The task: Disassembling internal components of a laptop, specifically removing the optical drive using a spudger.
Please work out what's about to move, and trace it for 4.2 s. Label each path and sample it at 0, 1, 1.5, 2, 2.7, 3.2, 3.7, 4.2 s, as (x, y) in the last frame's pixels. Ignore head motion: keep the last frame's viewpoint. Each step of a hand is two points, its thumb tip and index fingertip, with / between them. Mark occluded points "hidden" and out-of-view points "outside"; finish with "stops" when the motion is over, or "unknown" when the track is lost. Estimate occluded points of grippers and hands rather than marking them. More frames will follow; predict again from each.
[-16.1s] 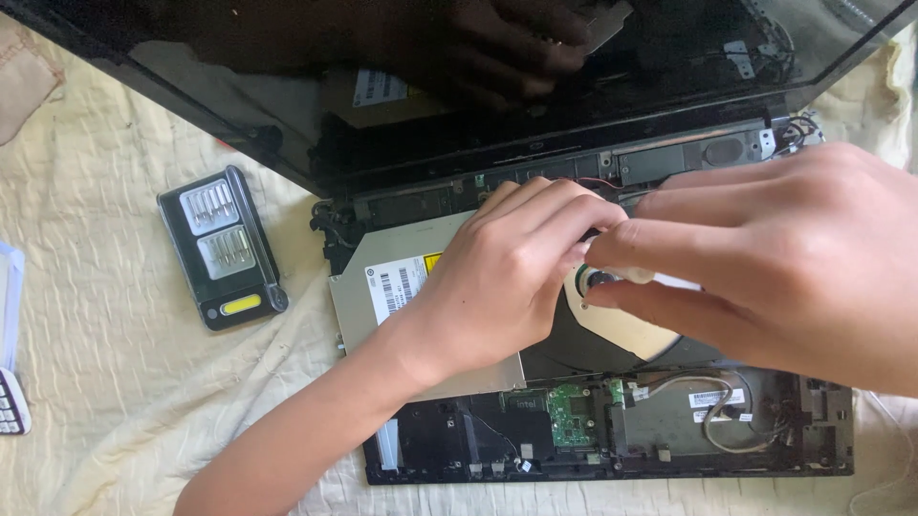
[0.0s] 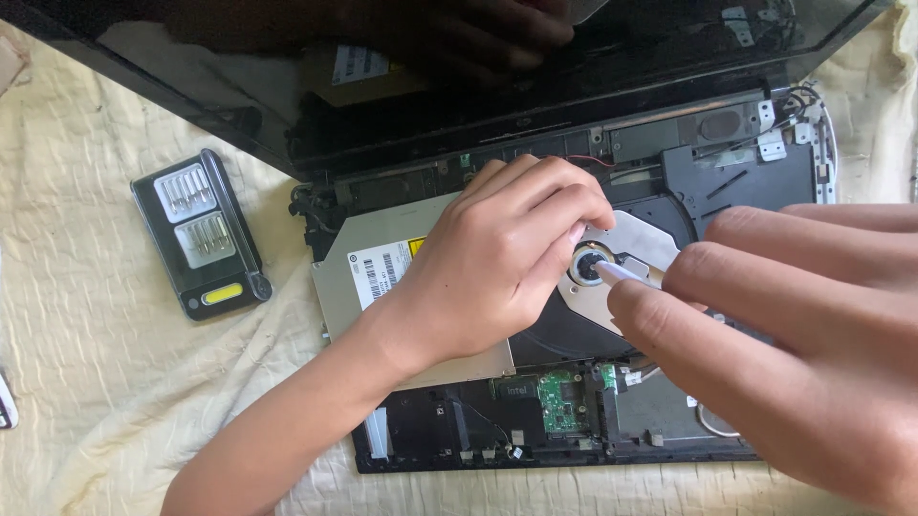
white precision screwdriver: hidden hidden hidden (651, 199) (617, 172) (614, 169) (687, 245) (680, 246)
left hand: (571, 224)/(597, 231) (570, 225)/(592, 234) (569, 226)/(592, 235) (566, 225)/(591, 234) (555, 212)/(604, 190) (550, 204)/(596, 184) (550, 207)/(598, 178) (564, 213)/(605, 189)

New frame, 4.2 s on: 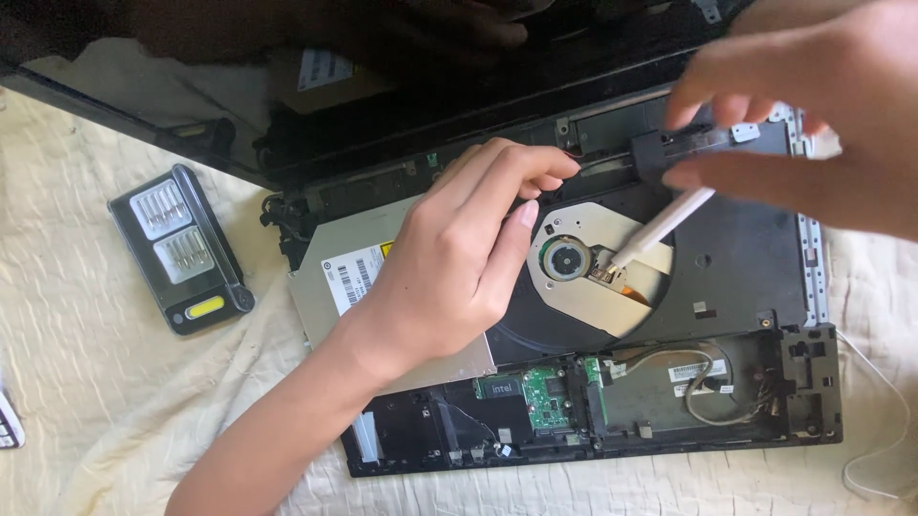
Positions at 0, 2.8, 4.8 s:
white precision screwdriver: (658, 229) (497, 182) hidden
left hand: (528, 203)/(566, 176) (442, 147)/(465, 107) (499, 390)/(476, 192)
right hand: (679, 187)/(679, 136) (588, 148)/(530, 145) unknown

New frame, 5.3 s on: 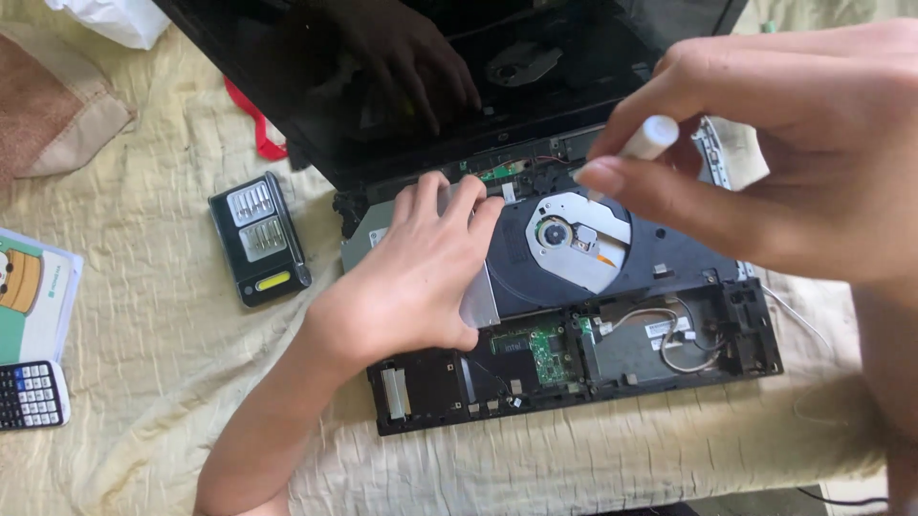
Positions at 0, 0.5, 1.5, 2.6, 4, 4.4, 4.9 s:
silver and black optical drive: (528, 249) (485, 283) (495, 246) (563, 255) (543, 251) stops
left hand: (465, 335)/(484, 217) (467, 353)/(535, 257) (360, 303)/(374, 295) (519, 239)/(513, 192) (604, 300)/(613, 249) (607, 301)/(616, 247) (615, 306)/(621, 249)

